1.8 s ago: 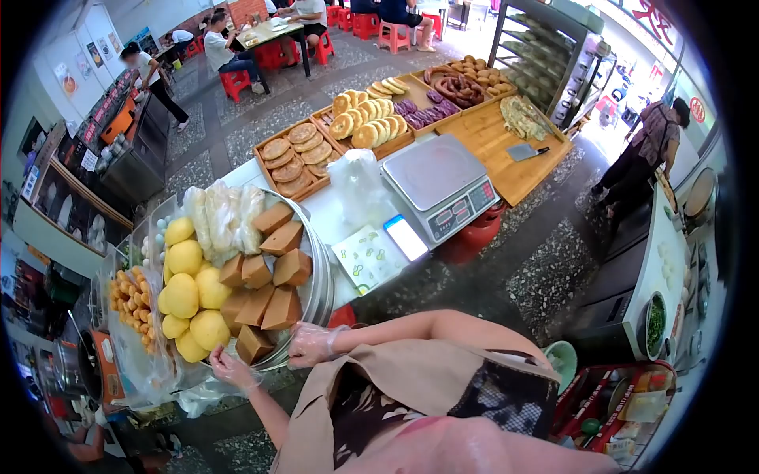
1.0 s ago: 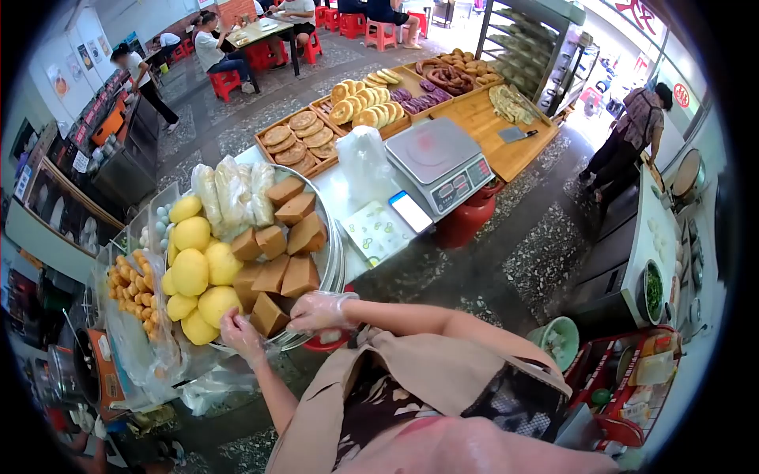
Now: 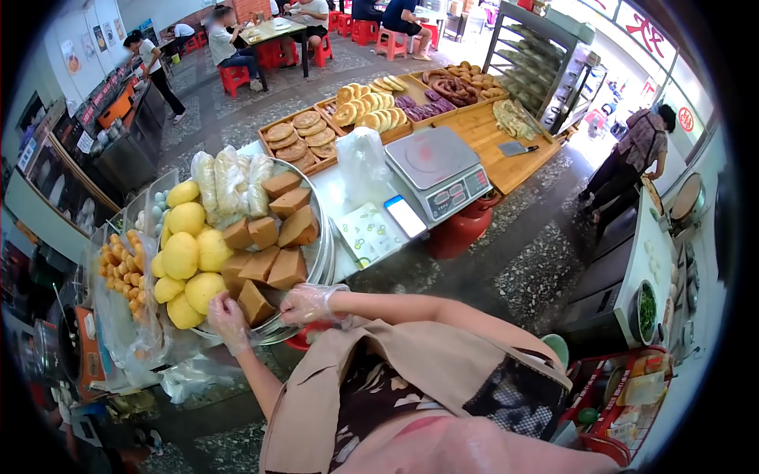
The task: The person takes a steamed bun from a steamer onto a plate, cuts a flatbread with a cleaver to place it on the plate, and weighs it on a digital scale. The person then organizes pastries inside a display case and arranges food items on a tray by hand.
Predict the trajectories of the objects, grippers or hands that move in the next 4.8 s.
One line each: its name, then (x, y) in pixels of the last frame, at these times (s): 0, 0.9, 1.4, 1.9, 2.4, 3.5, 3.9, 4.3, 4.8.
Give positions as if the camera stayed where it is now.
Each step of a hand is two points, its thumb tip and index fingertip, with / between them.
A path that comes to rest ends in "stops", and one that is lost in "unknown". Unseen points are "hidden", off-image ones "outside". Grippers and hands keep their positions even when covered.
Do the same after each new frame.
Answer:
left hand: (226, 300)/(225, 293) (237, 291)/(239, 302) (235, 293)/(236, 295) (231, 293)/(230, 292) (227, 296)/(224, 293) (233, 293)/(229, 291) (234, 293)/(230, 291) (235, 292)/(231, 292) (240, 291)/(237, 297)

